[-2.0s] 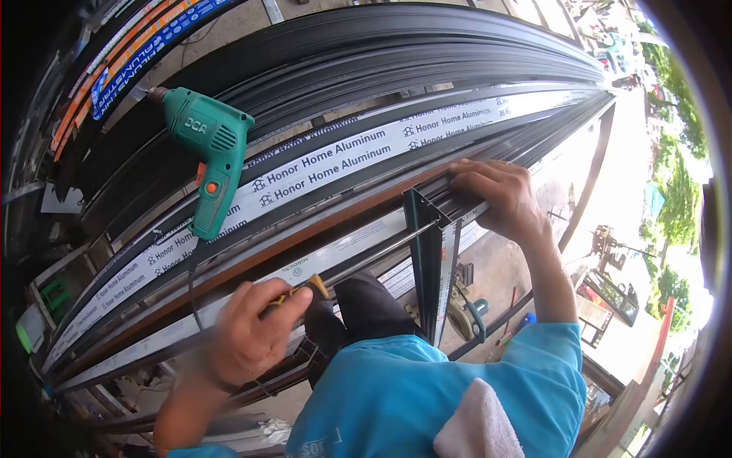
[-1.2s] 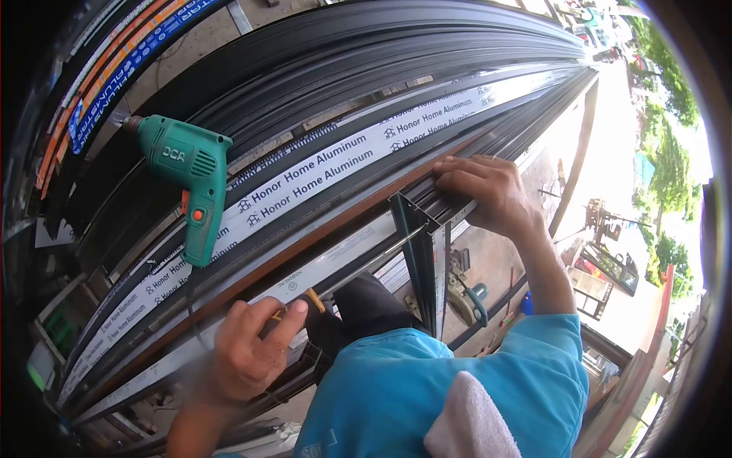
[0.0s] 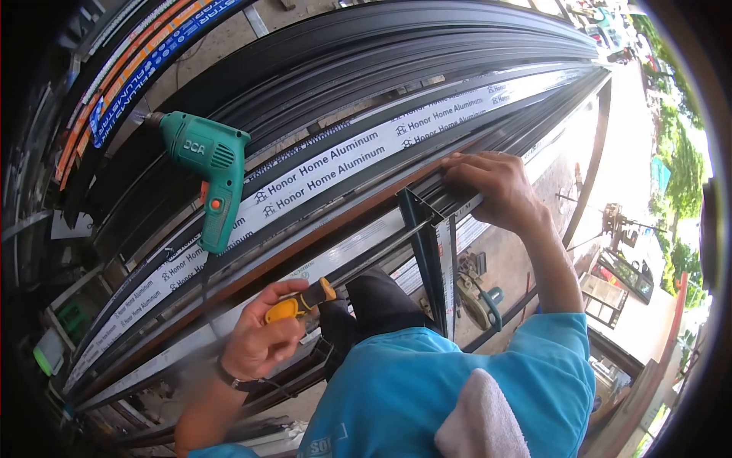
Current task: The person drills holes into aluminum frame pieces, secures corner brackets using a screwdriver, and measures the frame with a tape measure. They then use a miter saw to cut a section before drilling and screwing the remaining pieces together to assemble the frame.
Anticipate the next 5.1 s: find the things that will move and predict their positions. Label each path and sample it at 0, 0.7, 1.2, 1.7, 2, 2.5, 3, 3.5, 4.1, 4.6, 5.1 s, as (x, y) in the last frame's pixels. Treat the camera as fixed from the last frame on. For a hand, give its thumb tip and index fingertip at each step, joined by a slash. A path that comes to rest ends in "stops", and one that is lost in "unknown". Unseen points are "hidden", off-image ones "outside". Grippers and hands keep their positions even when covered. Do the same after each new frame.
green electric drill: (212, 165) (212, 165) (212, 165) (212, 165) (212, 165) (212, 165) (212, 165) (212, 165) (204, 155) (180, 178) (285, 312)
long screwdriver with yellow and black handle: (332, 286) (332, 286) (337, 292) (337, 290) (336, 292) (335, 290) (333, 289) (326, 292) (507, 261) hidden hidden
left hand: (301, 324)/(301, 289) (304, 322)/(299, 283) (309, 331)/(309, 295) (304, 320)/(323, 297) (312, 335)/(316, 293) (311, 316)/(314, 289) (320, 308)/(317, 288) (318, 308)/(304, 292) (260, 191)/(188, 160) (211, 222)/(147, 179) (279, 365)/(278, 300)
right hand: (467, 190)/(457, 179) (465, 191)/(454, 177) (463, 190)/(452, 175) (463, 191)/(452, 176) (463, 193)/(452, 177) (461, 193)/(455, 183) (462, 194)/(455, 184) (469, 196)/(457, 174) (553, 217)/(534, 215) (523, 186)/(473, 174) (509, 162)/(460, 144)

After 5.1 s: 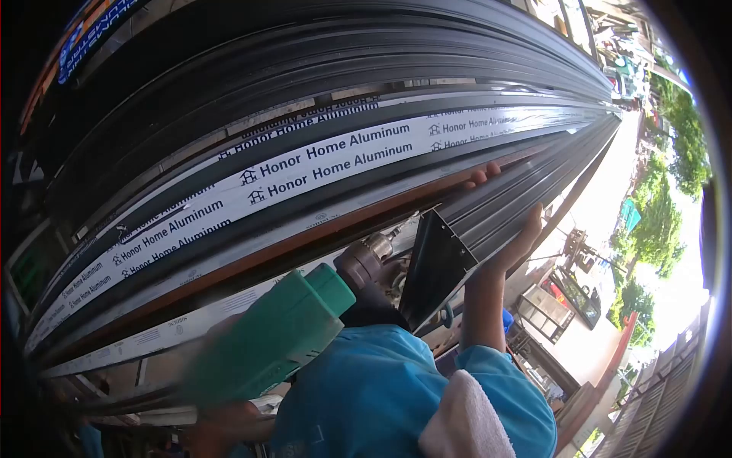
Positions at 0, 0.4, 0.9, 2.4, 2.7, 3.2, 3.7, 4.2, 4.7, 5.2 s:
green electric drill: (274, 332) (309, 320) (310, 318) (305, 314) (306, 314) (311, 314) (304, 311) (309, 311) stops
left hand: (275, 401)/(264, 314) (275, 387)/(277, 308) (278, 387)/(283, 305) (272, 378)/(282, 300) (266, 371)/(283, 305) (274, 354)/(285, 307) (279, 374)/(287, 299) (261, 345)/(290, 310) (285, 358)/(296, 319) (272, 346)/(302, 324)
right hand: (546, 209)/(496, 167) (540, 206)/(497, 166) (540, 204)/(505, 168) (533, 205)/(499, 168) (536, 207)/(499, 167) (536, 209)/(496, 168) (535, 210)/(497, 167) (530, 203)/(496, 169) (534, 203)/(495, 169) (527, 204)/(495, 167)

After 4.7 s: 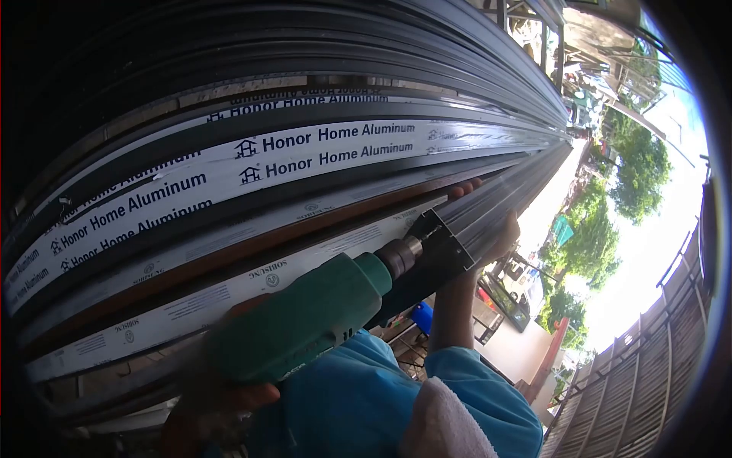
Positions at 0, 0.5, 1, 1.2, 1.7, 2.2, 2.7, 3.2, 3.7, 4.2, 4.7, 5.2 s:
left hand: (278, 374)/(276, 326) (264, 363)/(285, 331) (281, 374)/(270, 336) (292, 390)/(269, 321) (295, 389)/(270, 296) unknown

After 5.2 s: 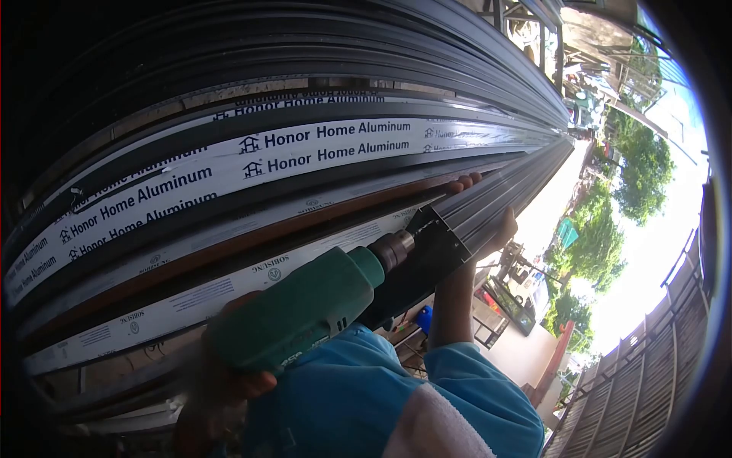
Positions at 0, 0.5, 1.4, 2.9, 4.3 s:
left hand: (271, 378)/(264, 303) (269, 376)/(258, 301) (267, 375)/(263, 309) (270, 367)/(280, 308) (244, 339)/(283, 314)

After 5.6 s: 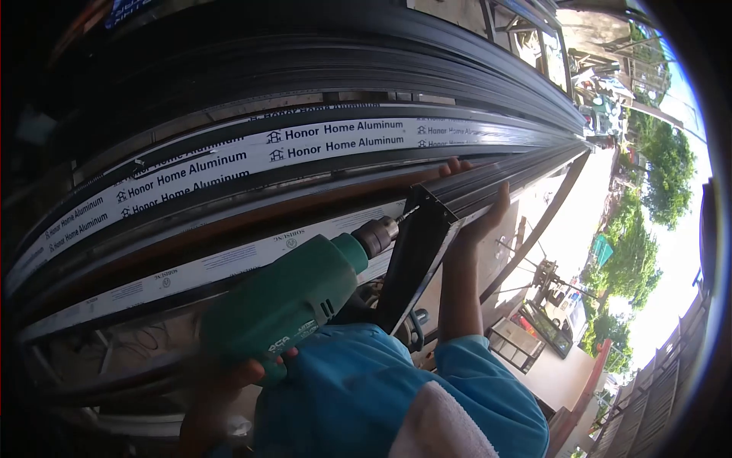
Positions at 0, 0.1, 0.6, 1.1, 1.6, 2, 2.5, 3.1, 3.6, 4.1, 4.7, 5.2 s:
green electric drill: (286, 300) (265, 307) (222, 128) (220, 33) (214, 40) (235, 34) (237, 12) (237, 24) (235, 33) stops
long screwdriver with yellow and black handle: hidden hidden (465, 319) (474, 318) (480, 318) (466, 318) (467, 342) (472, 348) (504, 326) (532, 211) (541, 172) (541, 172)
left hand: (249, 368)/(262, 300) (228, 393)/(248, 313) (240, 293)/(175, 217) (255, 108)/(241, 34) (247, 113)/(221, 32) (247, 117)/(267, 48) (242, 91)/(260, 27) (266, 78)/(213, 9) (472, 346)/(483, 322) (454, 311)/(466, 281) (449, 294)/(446, 270) (448, 296)/(443, 272)
right hand: (507, 185)/(468, 164) (519, 192)/(485, 167) (486, 310)/(464, 295) (461, 344)/(445, 337) (487, 312)/(473, 308) (471, 314)/(458, 310) (471, 342)/(457, 336) (479, 344)/(464, 337) (517, 342)/(521, 321) (528, 214)/(525, 211) (538, 174)/(537, 173) (538, 175)/(536, 173)

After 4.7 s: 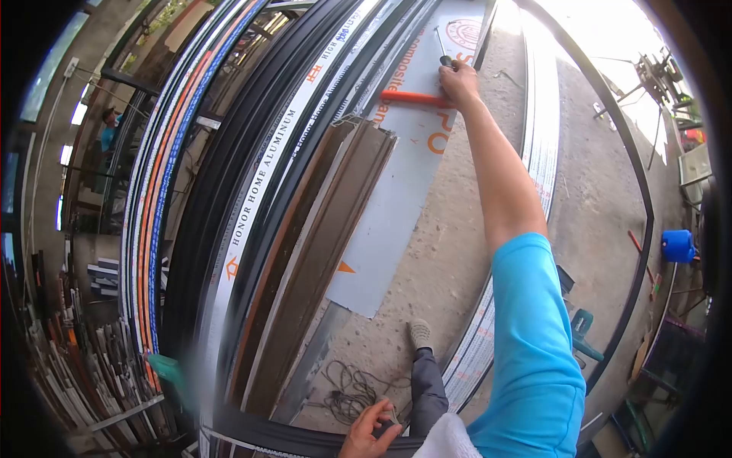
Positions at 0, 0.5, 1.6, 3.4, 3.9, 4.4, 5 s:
long screwdriver with yellow and black handle: (444, 57) (444, 58) (479, 103) (373, 436) outside outside outside
left hand: (401, 428)/(386, 400) (404, 430)/(389, 402) (412, 409)/(399, 382) (385, 453)/(373, 435) outside unknown
right hand: (443, 68)/(449, 63) (445, 70)/(448, 66) (493, 117)/(489, 101) (425, 101)/(433, 91) (344, 435)/(333, 430) unknown

